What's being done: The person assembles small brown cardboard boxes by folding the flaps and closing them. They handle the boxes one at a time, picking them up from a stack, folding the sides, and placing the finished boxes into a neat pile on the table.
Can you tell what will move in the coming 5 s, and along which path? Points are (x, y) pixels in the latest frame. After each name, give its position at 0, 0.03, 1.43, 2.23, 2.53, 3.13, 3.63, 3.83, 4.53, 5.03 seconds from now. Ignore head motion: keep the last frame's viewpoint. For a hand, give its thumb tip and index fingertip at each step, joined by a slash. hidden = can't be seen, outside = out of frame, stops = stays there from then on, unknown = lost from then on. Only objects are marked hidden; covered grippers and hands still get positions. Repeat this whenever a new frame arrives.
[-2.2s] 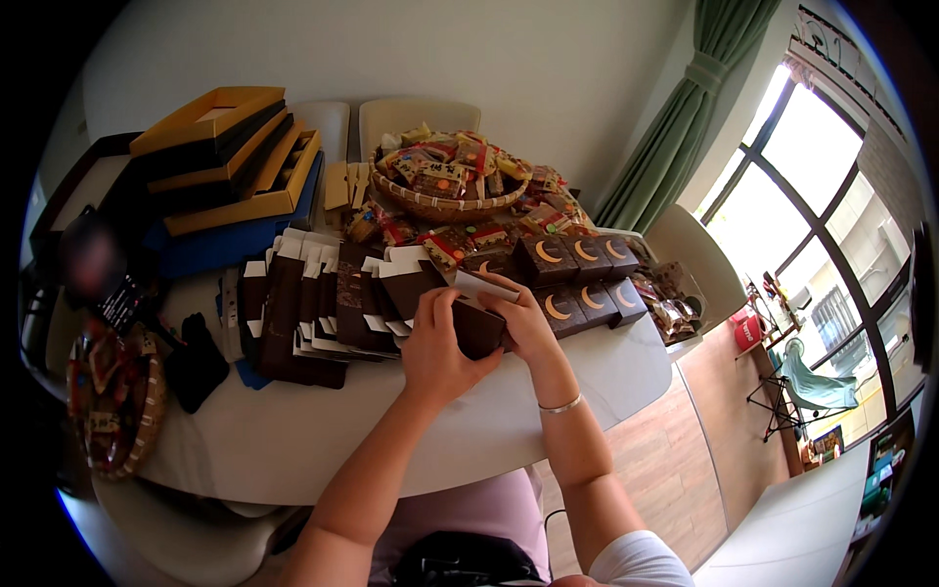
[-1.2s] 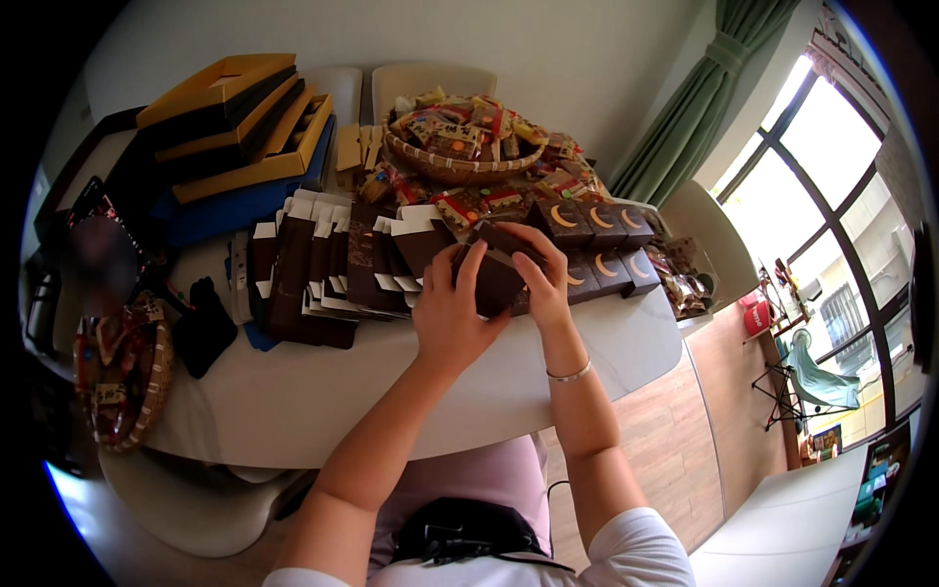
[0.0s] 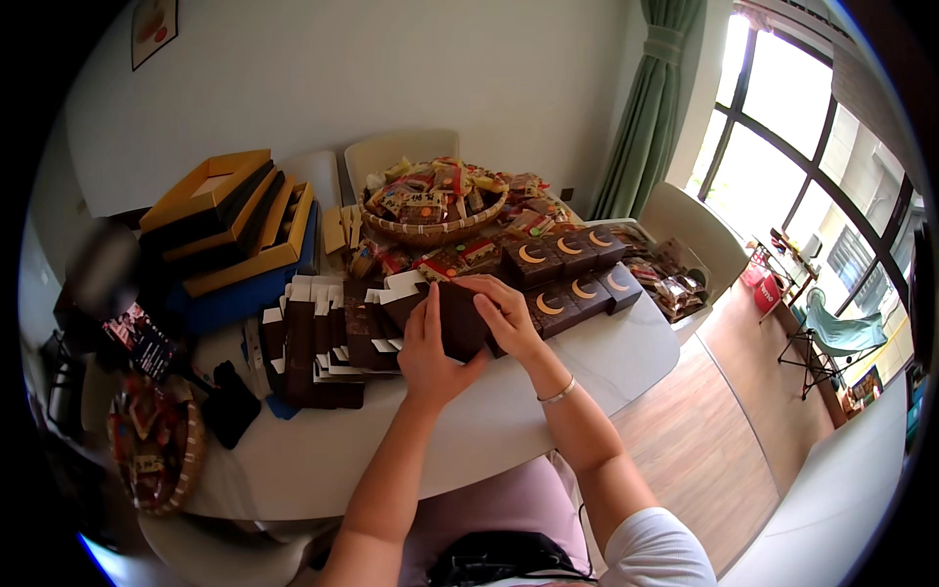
small brown box with crescent moon: (464, 318) (465, 317) (465, 326) (424, 309) (438, 308) (460, 309) (460, 319) (469, 328) (472, 356) (477, 336)
left hand: (476, 347)/(434, 282) (476, 347)/(433, 281) (488, 346)/(444, 296) (405, 307)/(413, 297) (389, 304)/(429, 293) (452, 313)/(423, 279) (441, 307)/(436, 290) (450, 310)/(446, 293) (435, 310)/(436, 298) (460, 320)/(425, 290)
right hand: (475, 297)/(462, 281) (473, 299)/(461, 282) (468, 309)/(457, 296) (478, 301)/(461, 285) (450, 329)/(453, 271) (466, 305)/(465, 275) (478, 295)/(475, 276) (481, 294)/(479, 293) (476, 292)/(467, 282) (493, 279)/(487, 273)

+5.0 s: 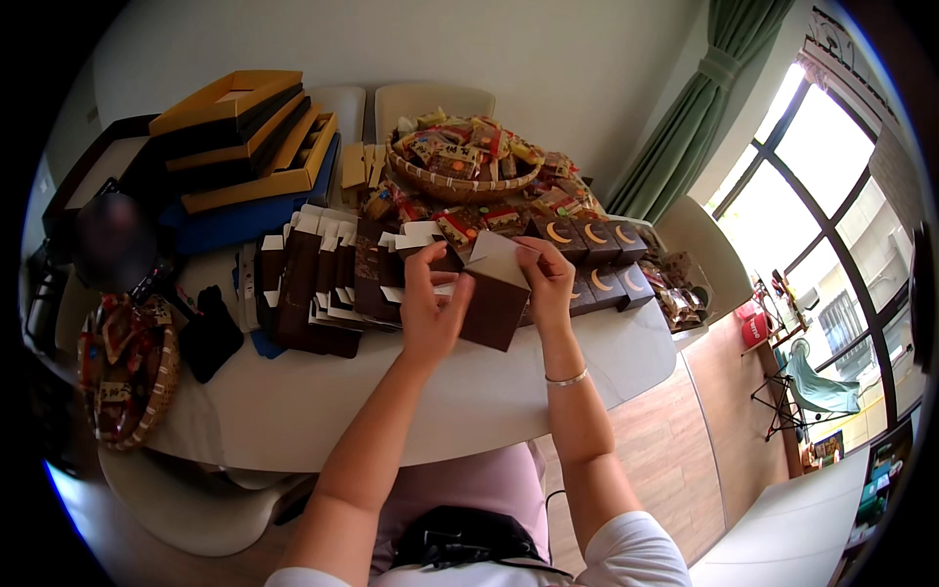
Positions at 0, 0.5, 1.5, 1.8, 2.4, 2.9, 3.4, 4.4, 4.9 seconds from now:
small brown box with crescent moon: (491, 304) (488, 289) (478, 279) (479, 280) (478, 279) (470, 282) (474, 283) (472, 253) (458, 272)
left hand: (479, 284)/(448, 245) (499, 319)/(468, 258) (487, 309)/(458, 244) (487, 311)/(461, 245) (488, 303)/(463, 238) (491, 303)/(459, 245) (496, 306)/(466, 251) (460, 268)/(443, 250) (422, 250)/(433, 250)
right hand: (518, 249)/(513, 241) (509, 253)/(507, 235) (493, 260)/(488, 242) (492, 261)/(487, 242) (476, 281)/(477, 244) (475, 278)/(470, 248) (481, 278)/(485, 260) (466, 287)/(494, 225) (470, 308)/(490, 228)

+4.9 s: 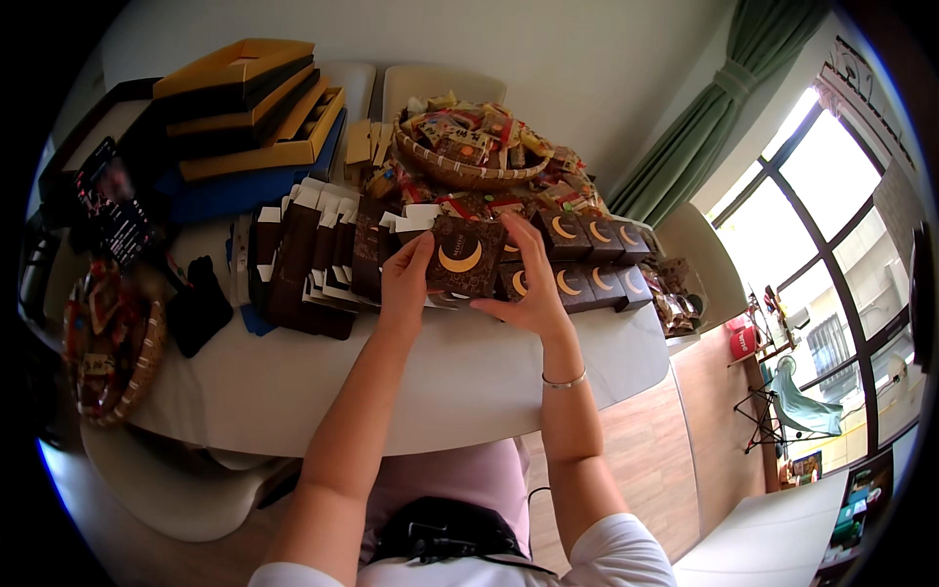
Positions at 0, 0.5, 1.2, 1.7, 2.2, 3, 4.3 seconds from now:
small brown box with crescent moon: (465, 258) (516, 236) (541, 228) (526, 238) (523, 227) stops
brown cardboard box with white flaps: (412, 233) (412, 233) (412, 233) (412, 233) (412, 233) (412, 233) (431, 238)
left hand: (428, 234)/(438, 235) (472, 262)/(467, 238) (509, 241)/(485, 218) (505, 251)/(487, 234) (435, 248)/(412, 215) (488, 256)/(452, 200) (426, 246)/(410, 210)
right hand: (473, 296)/(502, 217) (505, 271)/(545, 213) (506, 248)/(553, 221) (502, 259)/(532, 229) (481, 262)/(500, 234) (546, 242)/(563, 220) (491, 259)/(505, 229)

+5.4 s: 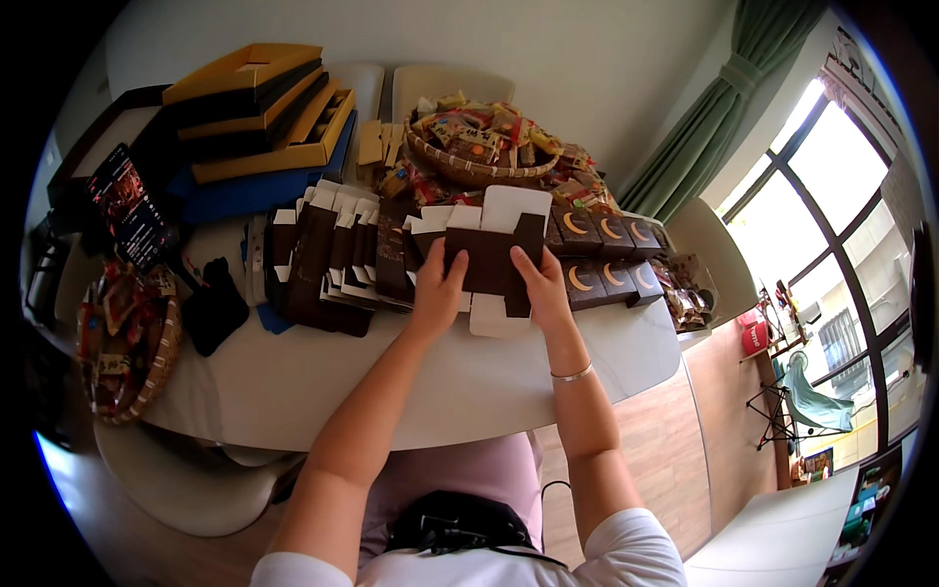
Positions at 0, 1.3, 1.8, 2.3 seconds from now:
brown cardboard box with white flaps: (490, 261) (524, 283) (518, 289) (513, 312)
left hand: (461, 250)/(452, 233) (511, 296)/(504, 249) (508, 291)/(505, 257) (487, 266)/(486, 264)
right hand: (518, 247)/(510, 237) (578, 243)/(529, 232) (541, 258)/(519, 241) (528, 256)/(514, 256)

